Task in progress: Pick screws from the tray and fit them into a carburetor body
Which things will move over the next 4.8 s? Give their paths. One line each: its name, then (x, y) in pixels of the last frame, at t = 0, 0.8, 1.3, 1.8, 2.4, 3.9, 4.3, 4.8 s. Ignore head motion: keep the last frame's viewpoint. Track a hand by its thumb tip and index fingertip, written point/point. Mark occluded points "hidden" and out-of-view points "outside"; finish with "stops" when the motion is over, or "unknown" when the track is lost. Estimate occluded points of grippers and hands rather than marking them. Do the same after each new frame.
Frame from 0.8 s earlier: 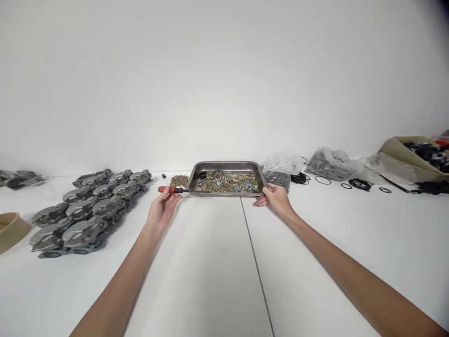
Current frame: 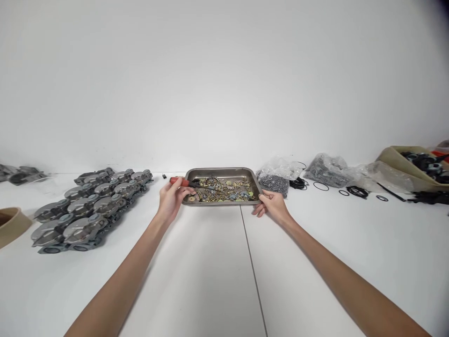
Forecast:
red-handled screwdriver: (183, 183) (225, 175) (223, 179) (210, 173) (203, 174) (193, 174) (193, 172) (197, 173)
left hand: (184, 177)/(185, 179) (228, 174)/(227, 173) (226, 178)/(225, 176) (214, 172)/(212, 173) (208, 176)/(206, 176) (198, 175)/(196, 176) (198, 174)/(196, 175) (202, 175)/(198, 177)

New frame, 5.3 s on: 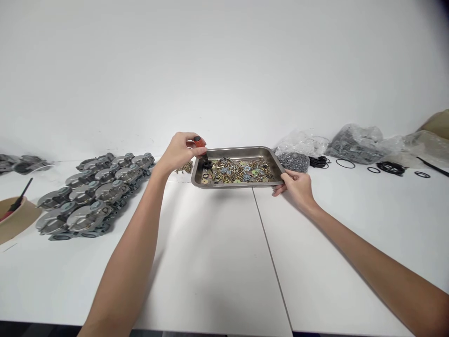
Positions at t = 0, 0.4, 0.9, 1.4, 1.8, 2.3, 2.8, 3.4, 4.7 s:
red-handled screwdriver: (201, 146) (195, 145) (195, 146) (182, 141) (165, 145) (169, 146) (168, 144) (169, 142) (190, 148)
left hand: (209, 149)/(205, 149) (203, 150)/(199, 152) (202, 151)/(199, 153) (189, 140)/(184, 141) (170, 143)/(167, 143) (174, 146)/(172, 146) (172, 144)/(169, 144) (174, 138)/(171, 141) (196, 148)/(193, 149)

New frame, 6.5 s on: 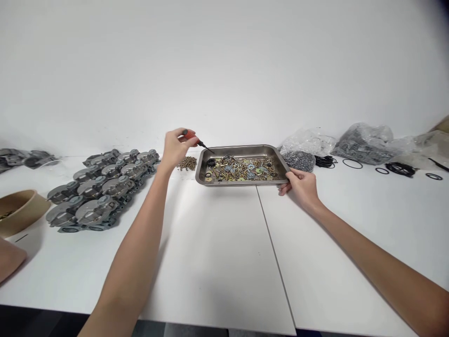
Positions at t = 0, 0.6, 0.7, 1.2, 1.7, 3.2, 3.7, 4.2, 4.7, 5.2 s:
red-handled screwdriver: (194, 139) (205, 143) (203, 143) (203, 143) (199, 144) (179, 136) (198, 144) (183, 133) (173, 139) (194, 139)
left hand: (199, 139)/(195, 136) (210, 145)/(208, 143) (208, 144)/(205, 142) (207, 143)/(204, 142) (204, 144)/(201, 144) (184, 136)/(181, 134) (204, 147)/(202, 145) (187, 133)/(184, 130) (178, 139)/(176, 138) (199, 140)/(196, 136)

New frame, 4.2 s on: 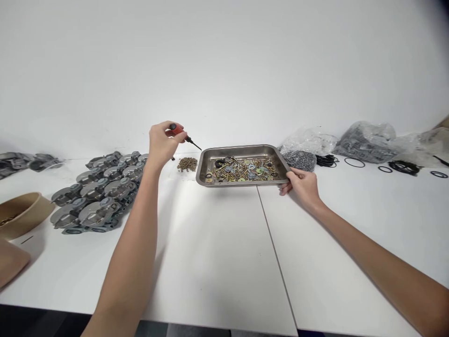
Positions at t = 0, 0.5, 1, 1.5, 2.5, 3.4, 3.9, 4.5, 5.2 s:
red-handled screwdriver: (183, 135) (173, 141) (194, 140) (201, 145) (172, 143) (173, 141) (193, 142) (201, 146) (201, 144)
left hand: (187, 135)/(184, 132) (178, 141)/(176, 140) (199, 141)/(196, 137) (206, 147)/(205, 145) (176, 143)/(175, 141) (178, 141)/(175, 139) (198, 141)/(196, 143) (207, 146)/(204, 148) (205, 143)/(203, 145)

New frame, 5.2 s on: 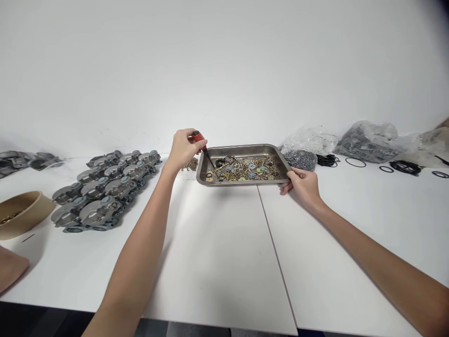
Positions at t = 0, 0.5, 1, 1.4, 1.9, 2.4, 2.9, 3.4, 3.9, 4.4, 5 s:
red-handled screwdriver: (201, 143) (199, 143) (204, 137) (208, 132) (187, 116) (175, 112) (184, 131) (183, 167) (175, 165) (190, 170) (196, 171)
left hand: (206, 142)/(204, 144) (204, 142)/(201, 144) (207, 135)/(206, 138) (215, 130)/(212, 133) (194, 112)/(190, 114) (181, 107)/(177, 109) (185, 127)/(184, 130) (180, 161)/(178, 164) (175, 159)/(172, 164) (195, 169)/(192, 166) (200, 171)/(197, 167)
right hand: (286, 175)/(280, 174) (287, 173)/(280, 171) (265, 159)/(271, 158) (224, 171)/(226, 167) (319, 115)/(317, 116) unknown

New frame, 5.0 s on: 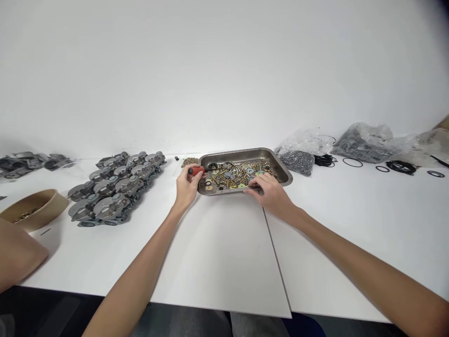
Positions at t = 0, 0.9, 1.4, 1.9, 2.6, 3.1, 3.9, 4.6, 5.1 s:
red-handled screwdriver: (199, 170) (185, 165) (168, 163) (166, 163) (165, 162) (160, 161) (168, 165) (192, 167) (191, 167)
left hand: (203, 170)/(200, 167) (186, 162)/(184, 163) (165, 159)/(163, 165) (169, 162)/(165, 160) (169, 160)/(166, 159) (161, 157)/(158, 158) (170, 162)/(168, 161) (198, 166)/(194, 164) (197, 166)/(194, 164)

